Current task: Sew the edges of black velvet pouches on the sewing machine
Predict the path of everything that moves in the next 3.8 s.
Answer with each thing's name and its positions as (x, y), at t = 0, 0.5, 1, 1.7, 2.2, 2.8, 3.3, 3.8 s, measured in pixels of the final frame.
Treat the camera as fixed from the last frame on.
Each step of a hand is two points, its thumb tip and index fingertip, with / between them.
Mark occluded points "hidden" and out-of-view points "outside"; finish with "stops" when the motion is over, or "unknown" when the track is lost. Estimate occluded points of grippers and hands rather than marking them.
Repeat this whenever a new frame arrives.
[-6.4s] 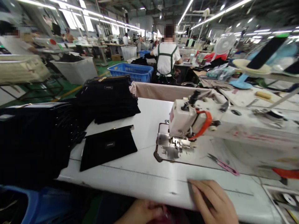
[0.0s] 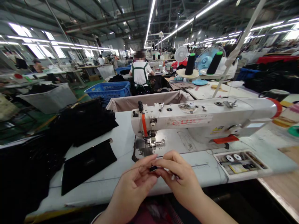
pink thread snips: (173, 175) (249, 156) (173, 172) (175, 178) (170, 195) (181, 175) (180, 183) (181, 184)
silver bobbin with black thread: (153, 168) (231, 146) (156, 173) (154, 174) (153, 174) (158, 181) stops
metal bobbin case: hidden (150, 168) (151, 171) (155, 176) (155, 175) (158, 182) stops
left hand: (153, 172)/(156, 158) (139, 163)/(142, 163) (155, 177)/(156, 165) (154, 172)/(155, 167) (155, 172)/(154, 169) (162, 185)/(162, 175) (164, 189)/(161, 178) (159, 183)/(159, 175)
right hand: (160, 170)/(153, 164) (233, 152)/(238, 160) (158, 173)/(159, 175) (161, 177)/(161, 175) (160, 183)/(158, 185) (174, 174)/(173, 168) (170, 184)/(170, 184) (165, 183)/(164, 181)

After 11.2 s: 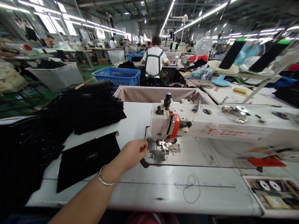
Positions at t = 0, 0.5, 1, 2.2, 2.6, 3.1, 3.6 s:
left hand: (144, 149)/(145, 151) (146, 150)/(147, 153) (158, 169)/(160, 172) (157, 172)/(158, 177) (152, 168)/(156, 171) (149, 160)/(151, 163) (149, 160)/(151, 163)

